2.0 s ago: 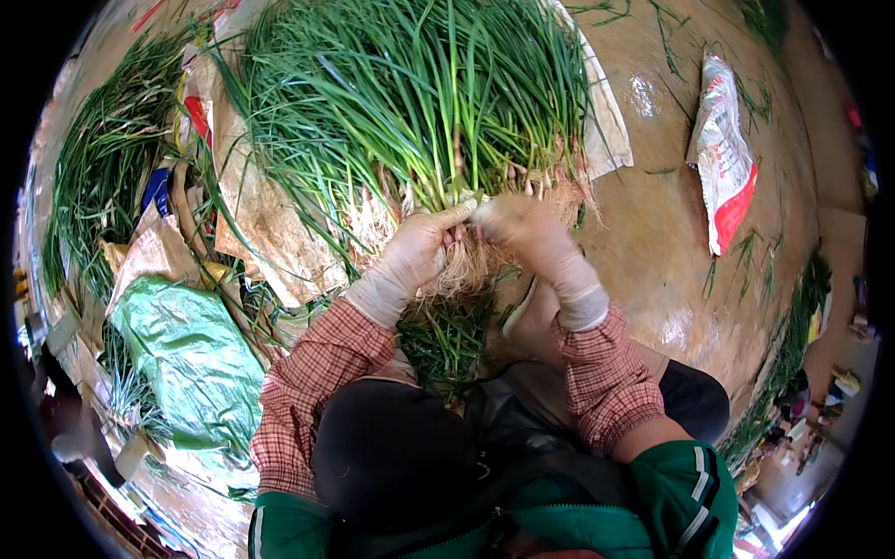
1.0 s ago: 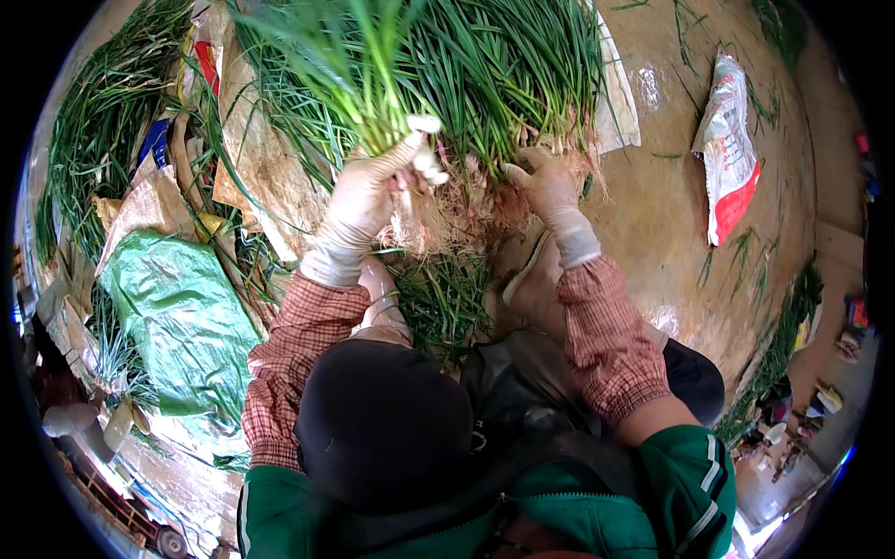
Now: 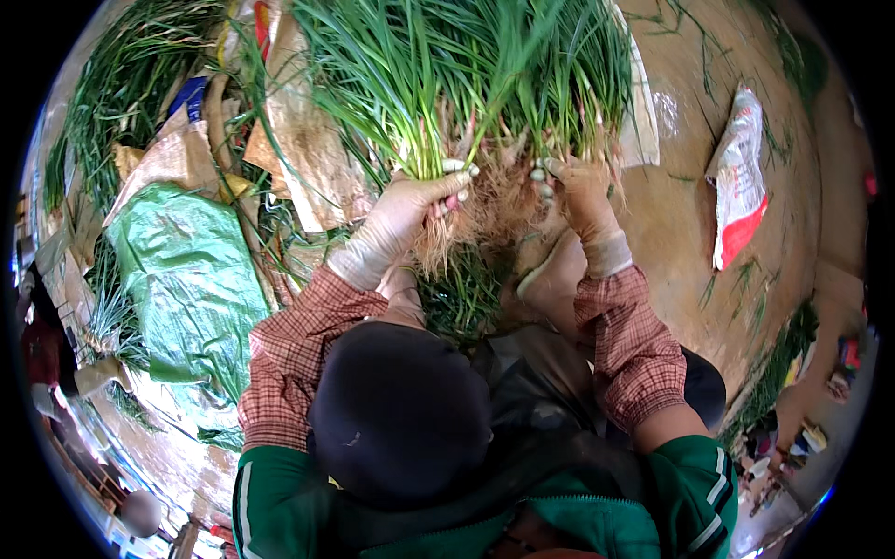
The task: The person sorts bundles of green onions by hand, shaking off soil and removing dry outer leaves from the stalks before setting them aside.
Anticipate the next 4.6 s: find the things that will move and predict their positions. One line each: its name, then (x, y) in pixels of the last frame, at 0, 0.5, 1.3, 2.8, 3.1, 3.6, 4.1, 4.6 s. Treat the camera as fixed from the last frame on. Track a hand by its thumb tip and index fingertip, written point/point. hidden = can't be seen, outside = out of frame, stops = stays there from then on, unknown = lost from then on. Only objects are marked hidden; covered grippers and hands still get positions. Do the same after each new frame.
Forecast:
bunch of green onions: (420, 126) (409, 140) (410, 137) (384, 129) (352, 124) (405, 122) (408, 131) (411, 132)
left hand: (462, 176)/(465, 181) (428, 182)/(436, 192) (453, 197)/(449, 201) (406, 176)/(424, 167) (375, 172)/(405, 150) (435, 173)/(452, 164) (444, 187)/(461, 185) (441, 190)/(446, 209)
right hand: (566, 159)/(555, 151) (452, 184)/(451, 196) (523, 163)/(521, 144) (460, 177)/(457, 156) (610, 156)/(609, 148) (594, 151)/(602, 145) (596, 150)/(600, 144) (610, 141)/(616, 139)

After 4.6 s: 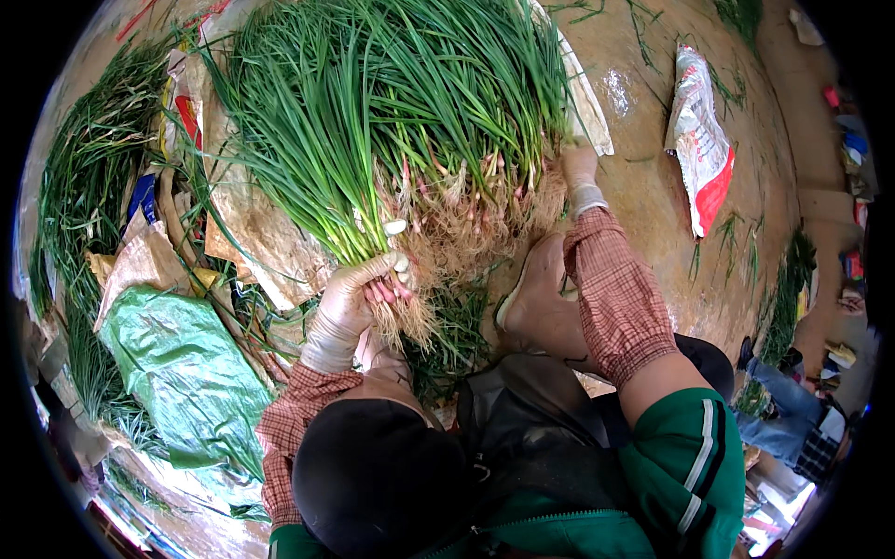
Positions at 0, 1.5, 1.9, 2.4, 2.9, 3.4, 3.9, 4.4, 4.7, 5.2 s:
bunch of green onions: (343, 198) (382, 188) (310, 171) (317, 201) (357, 203) (367, 195) (378, 204) (347, 194) (274, 198) (314, 199)
left hand: (385, 250)/(396, 267) (408, 238)/(427, 249) (359, 216)/(382, 203) (360, 259)/(379, 241) (405, 259)/(421, 266) (402, 252)/(425, 252) (414, 259)/(431, 262) (375, 239)/(405, 234) (300, 255)/(335, 193) (340, 252)/(362, 238)
right hand: (557, 143)/(563, 138) (418, 239)/(403, 224) (543, 163)/(546, 162) (537, 146)/(524, 137) (477, 191)/(470, 176) (468, 214)/(460, 218) (409, 181)/(414, 187) (529, 207)/(534, 200) (530, 130)/(536, 126) (540, 163)/(535, 159)

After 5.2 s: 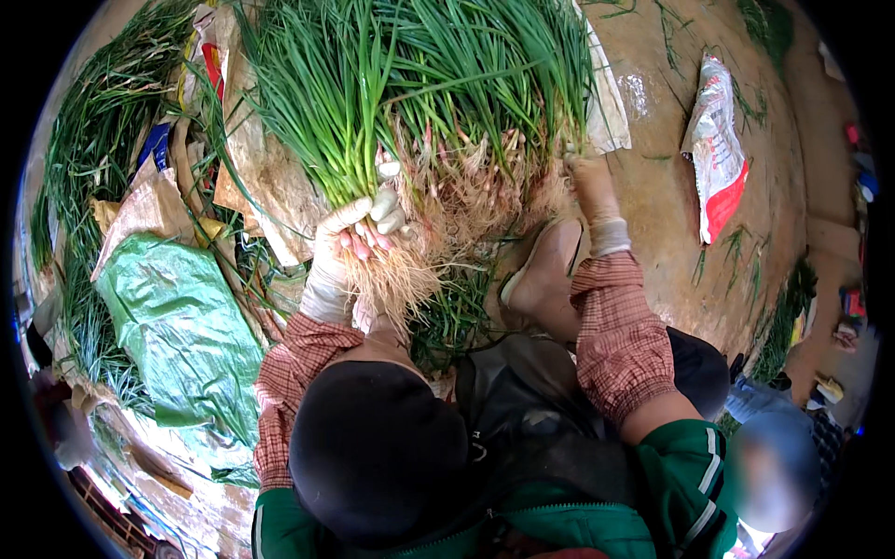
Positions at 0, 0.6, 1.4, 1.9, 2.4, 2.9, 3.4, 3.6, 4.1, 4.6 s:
bunch of green onions: (345, 147) (344, 160) (348, 156) (329, 171) (273, 185) (304, 197) (314, 202) (326, 214) (333, 183) (326, 195)
left hand: (364, 201)/(388, 191) (363, 200)/(401, 167) (373, 196)/(395, 182) (333, 213)/(369, 197) (305, 233)/(325, 195) (310, 242)/(342, 203) (334, 239)/(367, 209) (347, 255)/(368, 238) (356, 223)/(380, 215) (342, 235)/(373, 203)
right hand: (565, 147)/(560, 144) (558, 162)/(564, 158) (484, 251)/(477, 200) (534, 181)/(539, 170) (523, 165)/(515, 162) (475, 133)/(478, 132) (416, 176)/(421, 176) (396, 168)/(400, 170) (471, 129)/(469, 130) (450, 177)/(459, 173)

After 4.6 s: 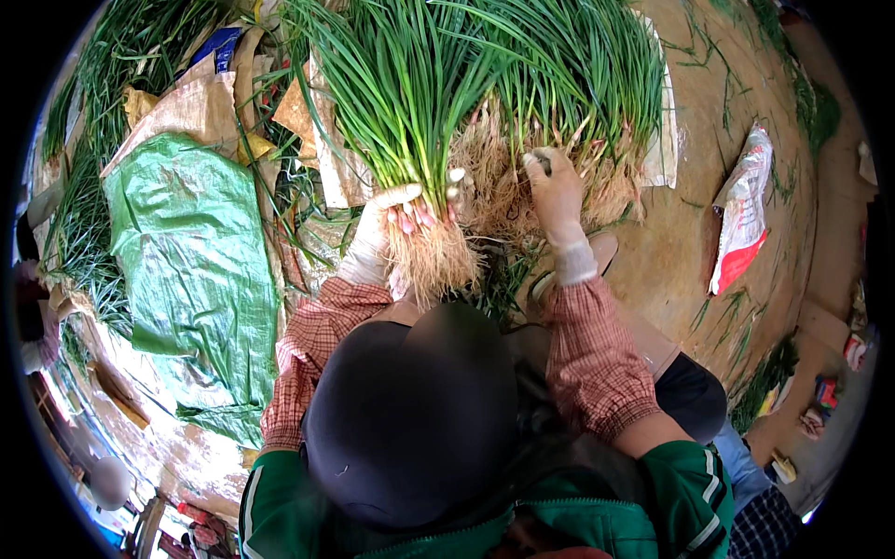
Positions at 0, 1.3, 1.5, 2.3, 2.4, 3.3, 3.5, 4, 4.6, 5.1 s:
bunch of green onions: (410, 143) (368, 136) (332, 128) (399, 138) (393, 145) (412, 143) (408, 138) (403, 129) (440, 71) outside
left hand: (421, 187)/(450, 166) (347, 190)/(416, 142) (300, 195)/(381, 124) (397, 186)/(408, 201) (399, 187)/(413, 203) (398, 184)/(421, 178) (405, 171)/(432, 165) (403, 174)/(446, 153) (466, 68)/(480, 67) unknown
right hand: (525, 164)/(532, 163) (553, 118)/(556, 122) (566, 113)/(567, 114) (449, 174)/(436, 183) (453, 195)/(445, 209) (475, 194)/(475, 191) (480, 193)/(490, 179) (525, 277)/(530, 262) (526, 185)/(529, 145) (527, 226)/(530, 190)

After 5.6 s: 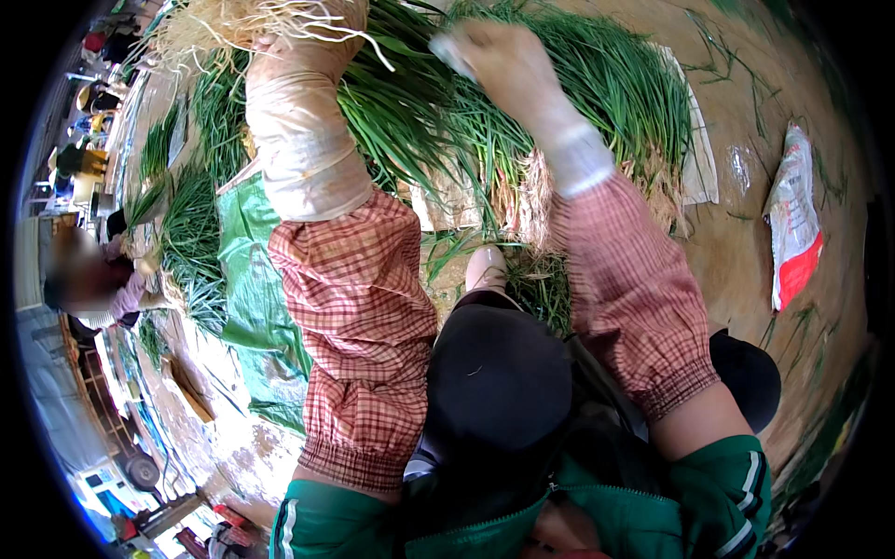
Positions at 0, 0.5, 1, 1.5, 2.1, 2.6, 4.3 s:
bunch of green onions: (366, 63) (339, 89) (253, 153) (244, 271) (310, 285) stops
bunch of green onions: hidden hidden hidden hidden hidden (580, 168) (637, 129)
left hand: (277, 68)/(299, 40) (242, 115)/(264, 78) (166, 200)/(183, 156) (270, 272)/(275, 257) (335, 313)/(325, 330) (530, 206)/(549, 212) (639, 164)/(631, 161)
right hand: (457, 68)/(451, 61) (434, 133)/(439, 132) (522, 239)/(517, 232) (562, 279)/(558, 267) (595, 196)/(596, 186) (602, 191)/(600, 190) (626, 234)/(629, 235)

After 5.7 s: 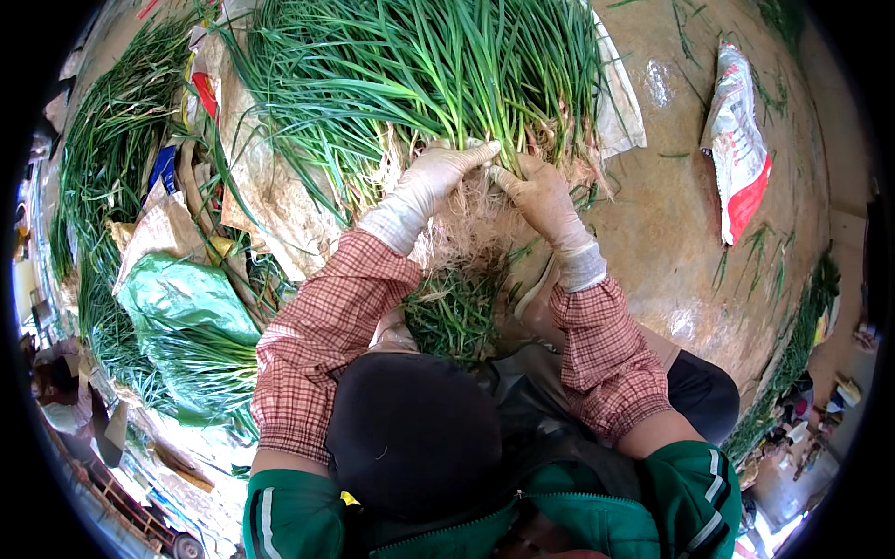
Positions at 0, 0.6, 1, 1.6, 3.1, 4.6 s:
bunch of green onions: (461, 105) (487, 136) (449, 119) (393, 127) (384, 140) (407, 139)
left hand: (494, 146)/(493, 153) (499, 191)/(499, 201) (479, 152)/(503, 155) (448, 172)/(466, 164) (426, 192)/(436, 195) (452, 205)/(460, 200)
right hand: (503, 169)/(501, 171) (505, 189)/(495, 183) (493, 192)/(479, 188) (557, 123)/(557, 119) (516, 142)/(522, 141) (516, 165)/(522, 162)

